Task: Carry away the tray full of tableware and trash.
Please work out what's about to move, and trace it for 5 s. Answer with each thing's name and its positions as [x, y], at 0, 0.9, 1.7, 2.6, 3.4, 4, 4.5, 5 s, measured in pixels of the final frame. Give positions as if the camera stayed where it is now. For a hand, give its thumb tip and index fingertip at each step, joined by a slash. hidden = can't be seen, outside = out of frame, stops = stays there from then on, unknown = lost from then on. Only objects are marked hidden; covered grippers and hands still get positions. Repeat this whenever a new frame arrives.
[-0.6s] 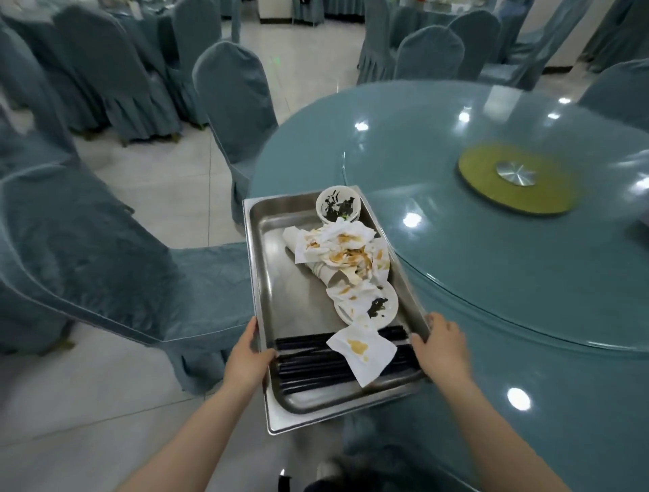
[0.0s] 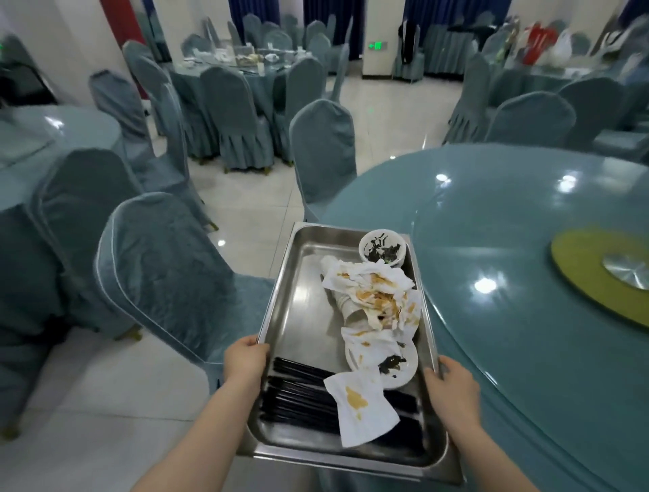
steel tray of tableware and trash: [350, 340] [99, 216] outside [124, 119] [235, 85] [259, 63] [243, 52] [218, 46]
left hand: [267, 352]/[273, 348] outside outside [82, 119]/[86, 104] [210, 84]/[212, 74] [238, 64]/[239, 56] [222, 55]/[221, 48] [198, 48]/[196, 42]
right hand: [429, 370]/[427, 365] [192, 225]/[193, 221] [70, 158]/[75, 143] [163, 127]/[172, 118] [260, 90]/[267, 84] [281, 63]/[287, 59] [264, 53]/[267, 49] [238, 46]/[240, 41]

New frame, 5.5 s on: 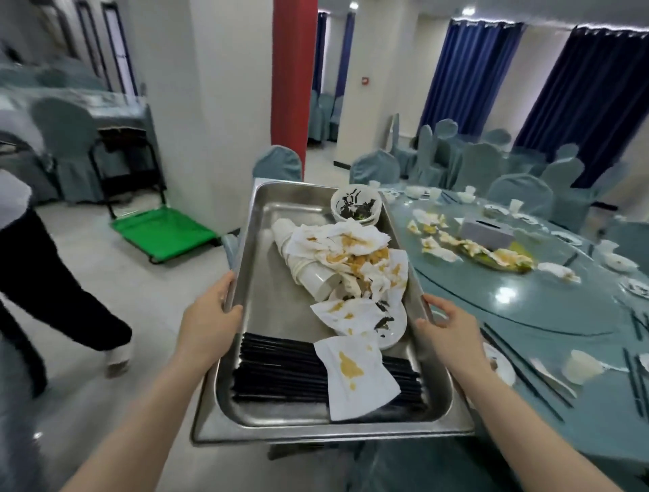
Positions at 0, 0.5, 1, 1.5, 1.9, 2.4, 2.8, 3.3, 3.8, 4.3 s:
steel tray of tableware and trash: [327, 301] [201, 211] [168, 174] [144, 160] [135, 154] [134, 161] [141, 178] [153, 203] [159, 218] [160, 223]
left hand: [239, 308]/[236, 272] [134, 214]/[132, 190] [120, 176]/[119, 164] [105, 162]/[101, 153] [102, 156]/[96, 149] [107, 168]/[104, 168] [117, 186]/[115, 184] [134, 213]/[132, 212] [142, 227]/[140, 226] [149, 231]/[148, 232]
right hand: [414, 319]/[421, 294] [267, 222]/[271, 208] [218, 181]/[220, 172] [183, 162]/[185, 162] [169, 156]/[170, 157] [164, 159]/[167, 161] [170, 175]/[173, 177] [177, 199]/[180, 200] [183, 215]/[187, 215] [190, 221]/[190, 223]

